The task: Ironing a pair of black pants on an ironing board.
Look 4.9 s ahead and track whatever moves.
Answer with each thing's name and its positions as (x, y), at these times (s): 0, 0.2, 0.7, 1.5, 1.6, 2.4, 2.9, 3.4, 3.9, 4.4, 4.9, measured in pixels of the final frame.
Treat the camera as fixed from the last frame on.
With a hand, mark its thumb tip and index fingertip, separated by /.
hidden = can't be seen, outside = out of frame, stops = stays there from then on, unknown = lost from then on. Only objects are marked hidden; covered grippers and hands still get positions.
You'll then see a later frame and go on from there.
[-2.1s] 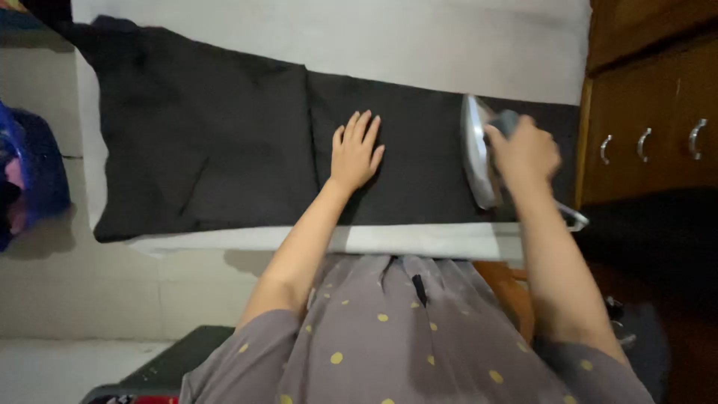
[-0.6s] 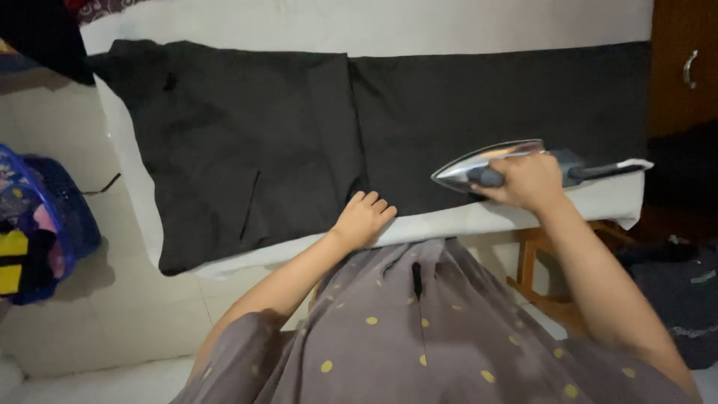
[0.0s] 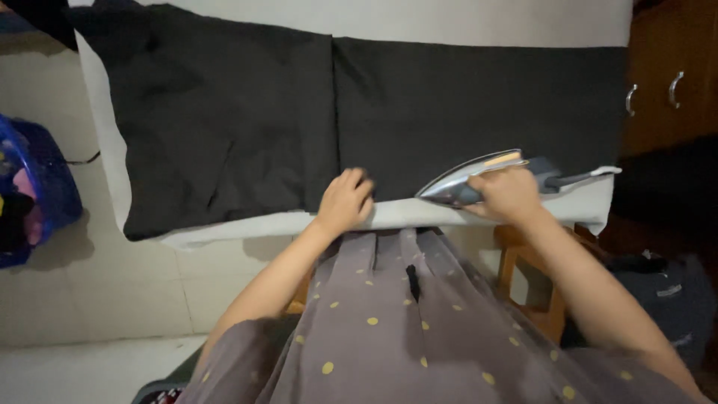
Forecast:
silver and grey clothes iron: (482, 181) (474, 180) (486, 163) (551, 137) (561, 136) (387, 154) (321, 146) (295, 144) (287, 141) (301, 133) (295, 173)
black pants: (337, 121) (337, 121) (337, 121) (337, 121) (337, 121) (329, 124) (358, 127) stops
left hand: (369, 198)/(373, 184) (399, 162)/(395, 128) (395, 151)/(395, 123) (393, 146)/(391, 116) (392, 146)/(390, 116) (173, 168)/(169, 151) (264, 170)/(250, 139) (253, 169)/(231, 137) (250, 167)/(225, 135) (246, 166)/(224, 135) (245, 165)/(226, 134)
right hand: (460, 206)/(472, 182) (454, 203)/(465, 183) (468, 174)/(494, 157) (553, 124)/(595, 126) (562, 123)/(604, 124) (368, 156)/(392, 136) (299, 155)/(324, 139) (271, 147)/(299, 134) (270, 144)/(297, 132) (285, 129)/(312, 118) (276, 178)/(301, 166)

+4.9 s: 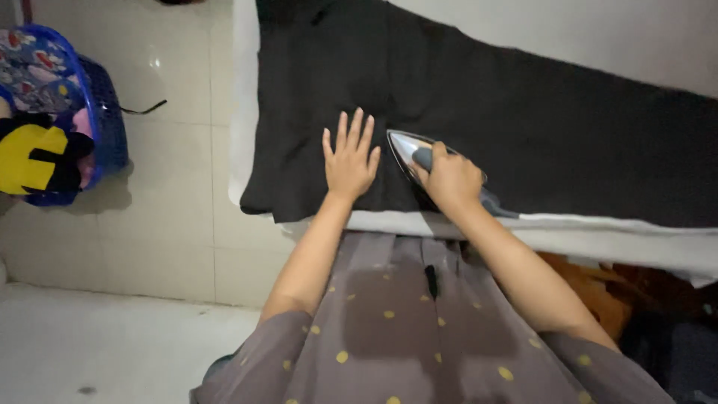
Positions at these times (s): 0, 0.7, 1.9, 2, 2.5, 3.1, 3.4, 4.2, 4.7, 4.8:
silver and grey clothes iron: (433, 165) (569, 158) (548, 207) (540, 206) (613, 206) (605, 159) (700, 113) (625, 66) (581, 60) (573, 48)
left hand: (378, 149)/(370, 117) (451, 153)/(451, 116) (428, 207)/(438, 198) (428, 204)/(435, 196) (449, 189)/(444, 177) (484, 179)/(478, 145) (485, 174)/(474, 147) (473, 23)/(457, 25) (463, 15)/(459, 10) (462, 16)/(458, 12)
right hand: (414, 167)/(440, 159) (549, 158)/(580, 148) (516, 222)/(538, 206) (512, 220)/(532, 204) (582, 221)/(613, 203) (587, 159)/(619, 153) (691, 95)/outside (618, 56)/(651, 51) (572, 46)/(600, 46) (563, 35)/(591, 34)

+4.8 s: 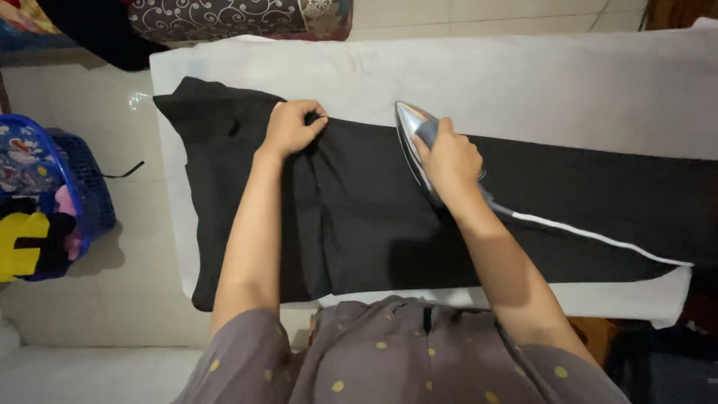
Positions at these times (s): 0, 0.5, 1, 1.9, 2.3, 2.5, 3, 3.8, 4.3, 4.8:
silver and grey clothes iron: (430, 148) (407, 142) (462, 184) (558, 158) (563, 181) (671, 220) (648, 301) (382, 238) (378, 255) (334, 269)
black pants: (395, 208) (395, 208) (395, 208) (395, 208) (395, 208) (395, 208) (395, 208) (395, 208) (397, 207) (393, 223)
left hand: (325, 123)/(322, 118) (323, 118)/(319, 121) (357, 157)/(356, 143) (348, 164)/(350, 136) (354, 162)/(357, 134) (354, 158)/(352, 131) (463, 268)/(464, 236) (314, 274)/(306, 255) (283, 214)/(283, 214) (280, 289)/(251, 270)
right hand: (416, 138)/(444, 134) (384, 144)/(411, 129) (442, 202)/(466, 184) (555, 139)/(588, 142) (562, 166)/(604, 174) (674, 199)/(716, 217) (650, 289)/(677, 288) (370, 240)/(391, 225) (360, 269)/(372, 249) (315, 283)/(326, 262)

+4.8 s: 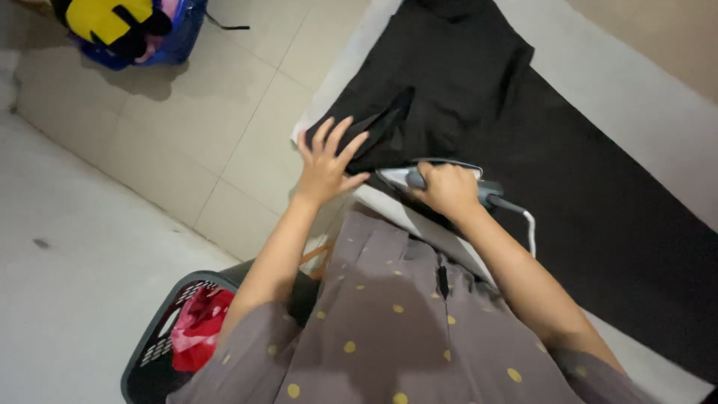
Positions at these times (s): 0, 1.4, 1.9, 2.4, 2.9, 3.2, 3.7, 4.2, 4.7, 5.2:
silver and grey clothes iron: (431, 184) (381, 176) (385, 183) (391, 209) (480, 214) (481, 222) (538, 193) (577, 117) (586, 112) (621, 106)
black pants: (522, 168) (523, 167) (522, 170) (508, 173) (536, 165) (536, 165) (536, 165) (536, 157) (557, 142) (577, 146)
left hand: (369, 175)/(369, 136) (343, 130)/(343, 127) (337, 121)/(344, 121) (316, 134)/(326, 124) (365, 172)/(364, 169) (364, 173)/(362, 173) (390, 158)/(379, 158) (476, 53)/(503, 11) (473, 78)/(459, 80) outside
right hand: (405, 187)/(426, 174) (361, 181)/(385, 170) (364, 193)/(387, 182) (373, 214)/(392, 191) (467, 213)/(487, 205) (461, 230)/(478, 210) (523, 194)/(543, 185) (578, 99)/(614, 101) (584, 96)/(618, 100) (621, 94)/(659, 96)

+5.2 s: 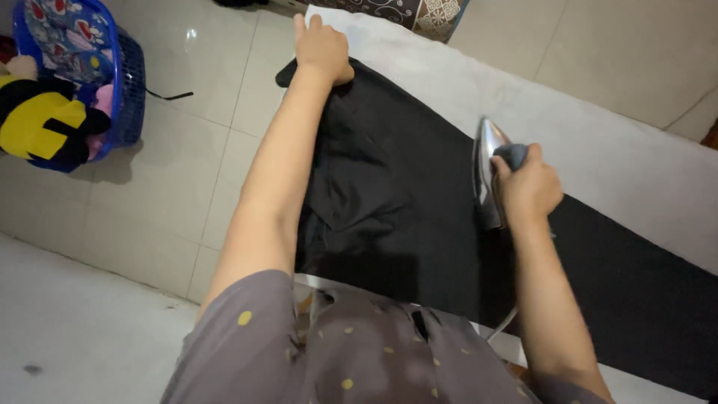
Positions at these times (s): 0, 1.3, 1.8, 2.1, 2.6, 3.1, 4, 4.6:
silver and grey clothes iron: (497, 171) (371, 92) (418, 102) (397, 83) (386, 94) (434, 142) (422, 210) (496, 240)
black pants: (460, 219) (425, 241) stops
left hand: (339, 69)/(334, 50) (342, 129)/(320, 92) (340, 129)/(320, 93) (342, 126)/(306, 94) (339, 129)/(303, 96) (333, 136)/(335, 100) (351, 133)/(331, 102) (349, 127)/(336, 99)
right hand: (494, 160)/(526, 160) (348, 104)/(375, 80) (403, 100)/(435, 84) (377, 82)/(412, 63) (370, 96)/(399, 74) (420, 140)/(455, 133) (412, 209)/(438, 209) (485, 232)/(517, 241)

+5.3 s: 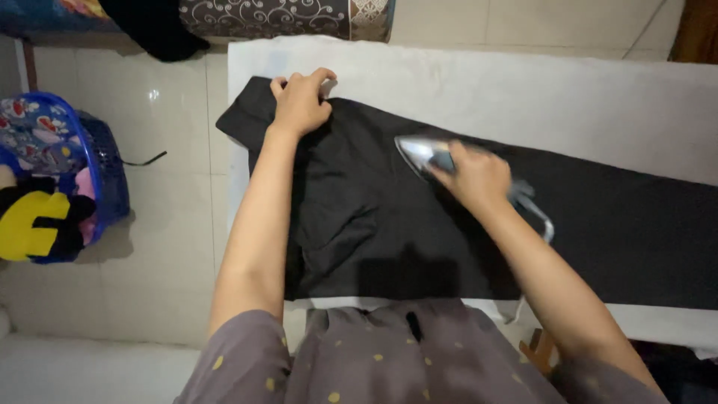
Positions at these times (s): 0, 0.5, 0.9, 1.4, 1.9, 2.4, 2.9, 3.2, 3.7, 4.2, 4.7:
silver and grey clothes iron: (443, 163) (537, 145) (468, 183) (531, 160) (515, 129) (651, 184) outside outside (647, 118) (633, 107) (639, 101)
black pants: (443, 213) (463, 201) (463, 201) (487, 188) (475, 186) (475, 186) (475, 186) (475, 186) (475, 186) (459, 186) (476, 192)
left hand: (327, 102)/(334, 80) (320, 96)/(325, 69) (309, 166)/(285, 144) (300, 154)/(278, 143) (499, 228)/(511, 207) (487, 218)/(493, 187) (542, 222)/(556, 192) (553, 233)/(575, 208) (412, 216)/(371, 197) (375, 191)/(348, 187) (489, 202)/(482, 175)
right hand: (429, 168)/(451, 153) (521, 138)/(558, 137) (450, 183)/(477, 174) (514, 150)/(544, 145) (498, 113)/(521, 102) (638, 172)/(672, 172) outside outside (651, 105)/(651, 94) (637, 88)/(644, 84) (608, 105)/(629, 73)

